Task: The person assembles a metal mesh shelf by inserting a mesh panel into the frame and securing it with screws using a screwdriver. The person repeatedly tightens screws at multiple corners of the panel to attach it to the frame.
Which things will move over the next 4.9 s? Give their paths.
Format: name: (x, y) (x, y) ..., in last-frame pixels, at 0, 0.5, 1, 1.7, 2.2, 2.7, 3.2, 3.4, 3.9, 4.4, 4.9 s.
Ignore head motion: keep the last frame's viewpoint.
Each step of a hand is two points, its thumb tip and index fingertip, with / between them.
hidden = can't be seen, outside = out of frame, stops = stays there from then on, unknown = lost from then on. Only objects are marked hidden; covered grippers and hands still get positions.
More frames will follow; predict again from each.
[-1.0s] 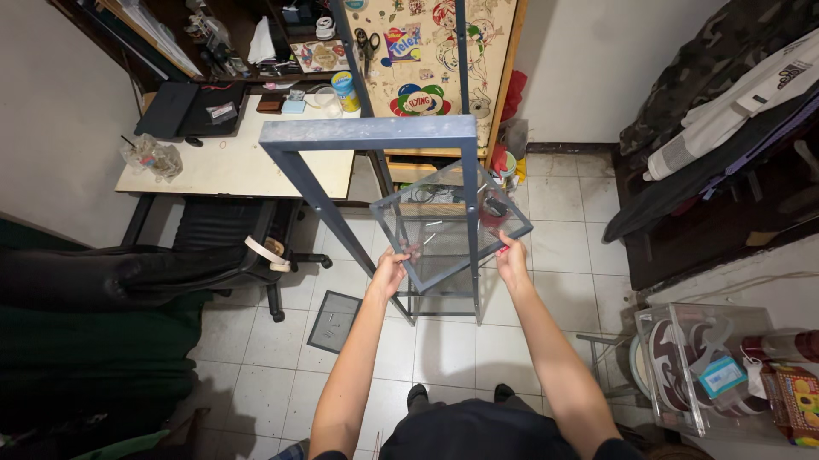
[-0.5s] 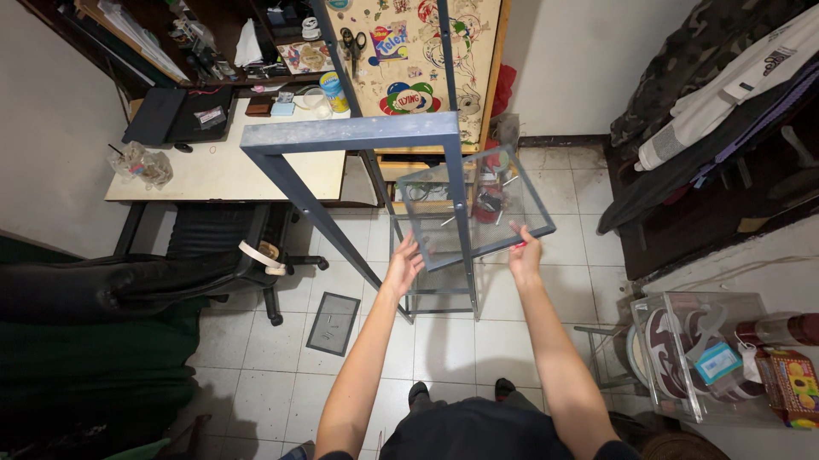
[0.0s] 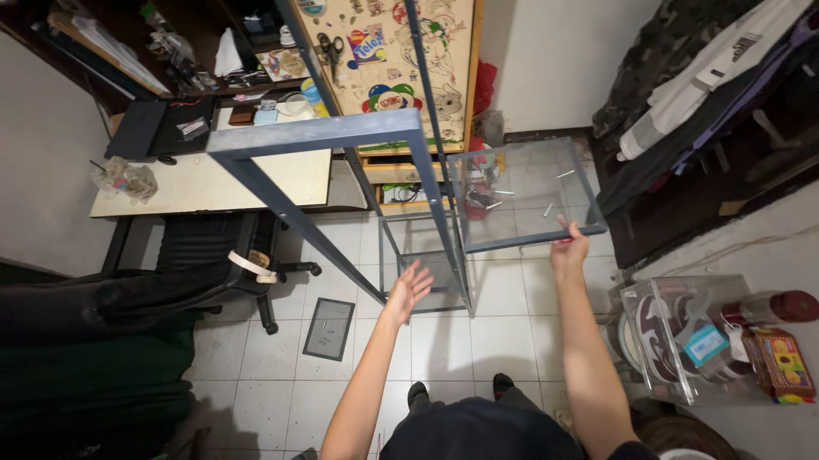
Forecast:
gray mesh panel with loose screws: (526, 195) (580, 238) (573, 306) (528, 336) (455, 345) (363, 360) (286, 362) (280, 351) (315, 323) (346, 300) (332, 296)
tall gray metal shelf frame: (377, 192) (377, 192) (377, 192) (377, 192) (377, 192) (377, 192) (386, 198) (407, 183) (432, 178) (441, 180) (440, 189)
small screwdriver: (563, 240) hidden hidden (624, 415) (563, 377) (469, 288) (501, 258) (512, 247) (540, 221) hidden hidden
left hand: (410, 269)/(418, 262) (507, 289)/(508, 277) (513, 324)/(517, 304) (465, 365)/(467, 341) (406, 403)/(403, 382) (326, 438)/(321, 413) (267, 443)/(261, 424) (260, 427)/(254, 409) (276, 386)/(278, 369) (297, 350)/(302, 332) (287, 347)/(291, 328)
right hand: (576, 220)/(574, 219) (636, 279)/(640, 277) (622, 360)/(617, 359) (609, 391)/(611, 382) (540, 363)/(537, 357) (464, 296)/(466, 286) (427, 237)/(435, 235) (447, 229)/(451, 225) (490, 203)/(509, 199) (435, 282)/(442, 267) (448, 263)/(461, 267)

